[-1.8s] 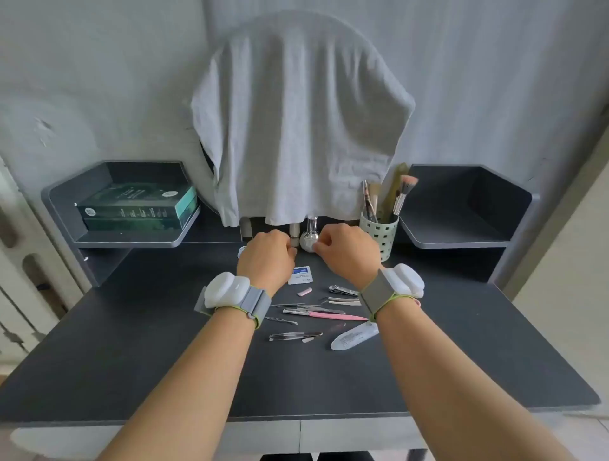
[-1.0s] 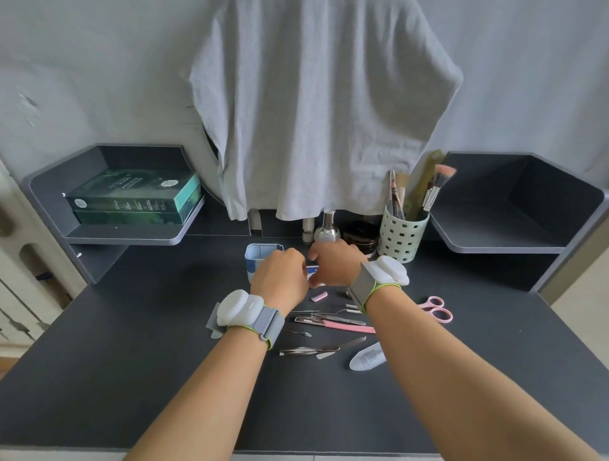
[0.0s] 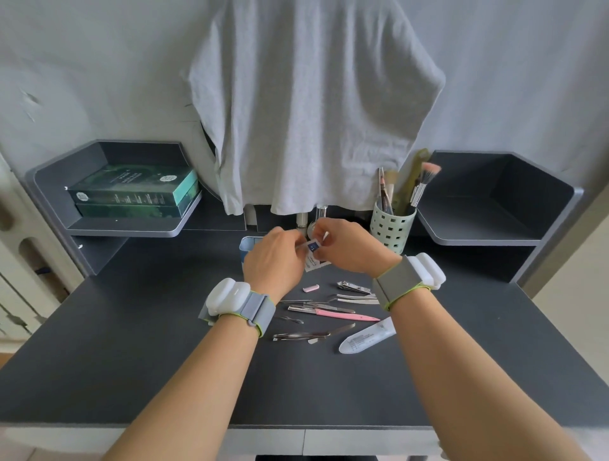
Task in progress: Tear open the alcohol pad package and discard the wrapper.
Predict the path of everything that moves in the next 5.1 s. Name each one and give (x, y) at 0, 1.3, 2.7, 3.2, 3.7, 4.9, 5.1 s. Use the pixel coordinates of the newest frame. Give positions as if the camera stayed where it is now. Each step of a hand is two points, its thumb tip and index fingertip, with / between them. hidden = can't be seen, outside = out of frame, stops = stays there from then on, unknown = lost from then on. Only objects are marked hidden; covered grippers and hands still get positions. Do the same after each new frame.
blue and white alcohol pad wrapper: (314, 255) (324, 253) (315, 252) (302, 261) (251, 279) (75, 443) outside
white alcohol pad: hidden hidden hidden (305, 237) (262, 250) (60, 381) (40, 396)
left hand: (302, 240)/(304, 244) (311, 241)/(314, 249) (296, 235)/(305, 234) (283, 238)/(293, 235) (230, 259)/(243, 257) (41, 426)/(64, 420) (28, 455)/outside
right hand: (316, 251)/(316, 245) (332, 238)/(323, 241) (324, 236)/(319, 237) (319, 232)/(320, 230) (280, 244)/(262, 242) (82, 357)/(59, 367) (63, 371)/(40, 379)

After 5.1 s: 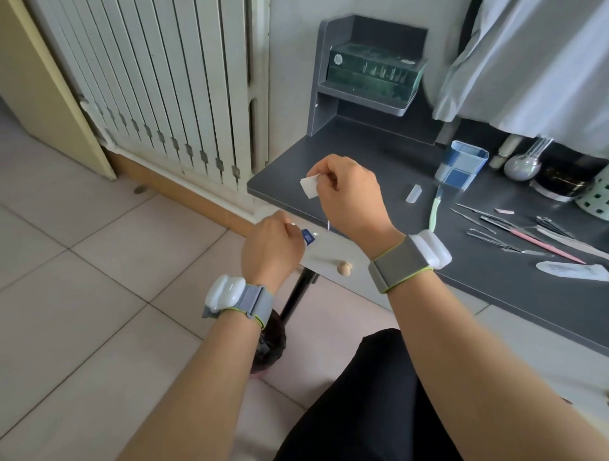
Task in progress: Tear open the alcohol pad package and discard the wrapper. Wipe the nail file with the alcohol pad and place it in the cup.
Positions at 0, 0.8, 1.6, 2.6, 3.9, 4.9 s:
blue and white alcohol pad wrapper: (307, 237) (279, 288) (268, 305) hidden (270, 331) hidden
white alcohol pad: (310, 186) (279, 189) (278, 190) (273, 189) (333, 162) (458, 174)
left hand: (281, 225)/(287, 236) (263, 281)/(265, 279) (252, 301)/(254, 299) (250, 285)/(255, 284) (276, 175)/(287, 175) (418, 183)/(412, 194)
right hand: (330, 174)/(312, 175) (295, 179)/(280, 182) (294, 177)/(280, 181) (291, 176)/(275, 179) (355, 150)/(336, 152) (485, 170)/(463, 165)

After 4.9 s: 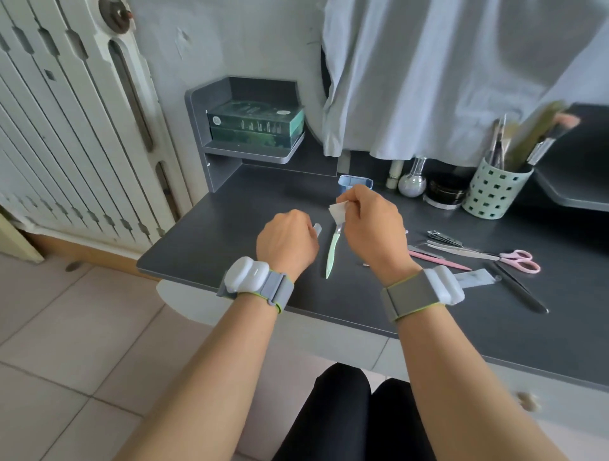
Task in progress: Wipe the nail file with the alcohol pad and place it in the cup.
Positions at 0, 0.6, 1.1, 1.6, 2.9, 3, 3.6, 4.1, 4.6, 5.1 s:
white alcohol pad: (338, 213) (366, 217) (380, 220) (386, 217) (380, 206) (382, 205) (393, 204) (372, 216) (370, 219) (381, 210)
green-handled nail file: (332, 251) (339, 232) (348, 234) (350, 219) (365, 227) stops
left hand: (308, 226)/(307, 237) (340, 239)/(328, 241) (338, 238)/(334, 243) (342, 223)/(342, 220) (352, 227)/(360, 232) (352, 228)/(360, 232) (359, 229)/(357, 227) (360, 228)/(356, 223) (358, 228)/(354, 221) (355, 226)/(353, 225)
right hand: (358, 205)/(341, 203) (387, 210)/(370, 207) (402, 212)/(385, 210) (407, 212)/(393, 207) (386, 208)/(384, 209) (387, 206)/(386, 208) (403, 203)/(399, 202) (378, 220)/(376, 217) (376, 223)/(373, 220) (387, 211)/(385, 210)

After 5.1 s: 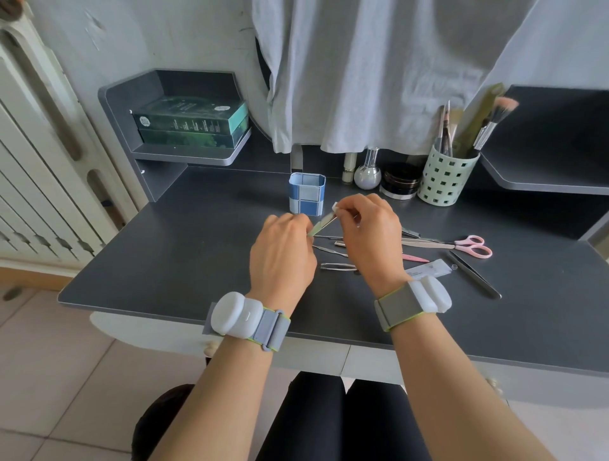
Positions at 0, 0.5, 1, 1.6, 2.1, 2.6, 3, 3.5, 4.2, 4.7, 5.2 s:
white alcohol pad: (336, 208) (326, 215) (293, 241) (295, 258) stops
green-handled nail file: (317, 227) (288, 224) (261, 227) (247, 231) (238, 232) (238, 233) (237, 233) (240, 233) (262, 228) (268, 226) (272, 226)
clear plastic nail file cap: hidden hidden (267, 239) (267, 239) (266, 234) (263, 234) (260, 238) (262, 236) (297, 209) (305, 206) (309, 202)
left hand: (308, 229)/(307, 227) (279, 227)/(279, 228) (255, 232)/(252, 232) (239, 236)/(237, 235) (230, 234)/(229, 233) (228, 235)/(229, 234) (227, 235)/(228, 233) (230, 235)/(230, 233) (251, 231)/(253, 230) (257, 228)/(257, 228) (262, 228)/(262, 228)
right hand: (342, 209)/(339, 208) (330, 208)/(328, 208) (297, 240)/(295, 241) (277, 230)/(279, 236) (248, 240)/(277, 237) (263, 232)/(281, 237) (258, 237)/(273, 240) (266, 236)/(272, 235) (312, 199)/(304, 202) (323, 194)/(313, 194) (327, 190)/(316, 189)

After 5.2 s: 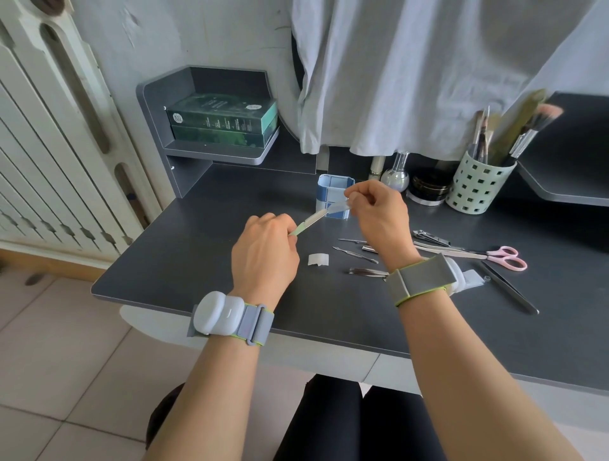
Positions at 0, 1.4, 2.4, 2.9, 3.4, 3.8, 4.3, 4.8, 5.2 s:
green-handled nail file: (301, 228) (319, 227) (327, 226) (328, 223) (335, 211) (340, 186) (335, 183) (327, 150) (327, 139)
clear plastic nail file cap: (338, 205) (341, 214) (342, 216) (341, 214) (370, 200) (374, 188) (363, 197) (350, 174) (336, 163)
left hand: (291, 230)/(291, 229) (307, 230)/(310, 230) (319, 225)/(319, 224) (317, 220)/(319, 220) (309, 211)/(294, 191) (332, 203)/(322, 195) (324, 171)/(328, 184) (315, 135)/(317, 160) (317, 120)/(310, 146)
right hand: (357, 193)/(346, 192) (358, 197)/(350, 194) (357, 196)/(355, 208) (356, 192)/(354, 207) (390, 184)/(382, 197) (392, 181)/(385, 191) (374, 193)/(365, 207) (373, 181)/(364, 191) (372, 168)/(364, 177)

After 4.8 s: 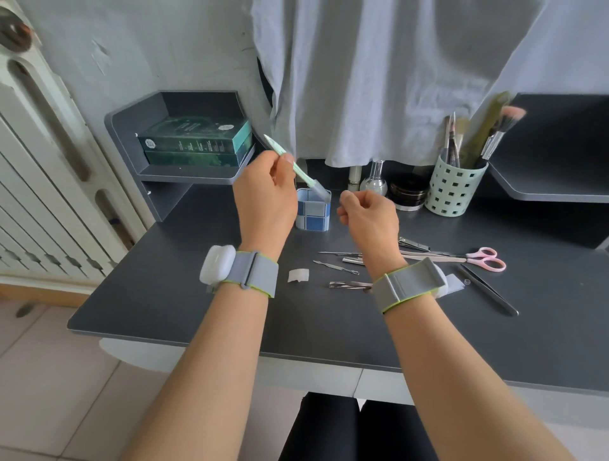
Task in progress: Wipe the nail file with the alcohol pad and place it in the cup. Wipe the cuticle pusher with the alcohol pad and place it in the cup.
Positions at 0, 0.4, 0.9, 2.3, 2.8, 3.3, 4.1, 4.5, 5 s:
white alcohol pad: (299, 276) (299, 276) (299, 276) (299, 276) (299, 276) (293, 280) (335, 248) (342, 250) (340, 257)
green-handled nail file: (296, 168) (296, 157) (306, 172) (290, 193) stops
clear plastic nail file cap: (321, 190) (307, 180) (311, 195) hidden hidden hidden hidden hidden hidden
left hand: (283, 155)/(288, 178) (284, 139)/(280, 164) (301, 162)/(296, 183) (284, 192)/(283, 209) (286, 211)/(285, 225) (286, 230)/(293, 236) (323, 257)/(327, 257) (334, 262)/(333, 261) (332, 261)/(327, 263)
right hand: (347, 193)/(340, 204) (345, 180)/(338, 190) (350, 182)/(343, 191) (323, 217)/(323, 220) (299, 258)/(304, 257) (293, 275)/(295, 271) (337, 244)/(339, 246) (343, 246)/(344, 248) (343, 252)/(344, 253)

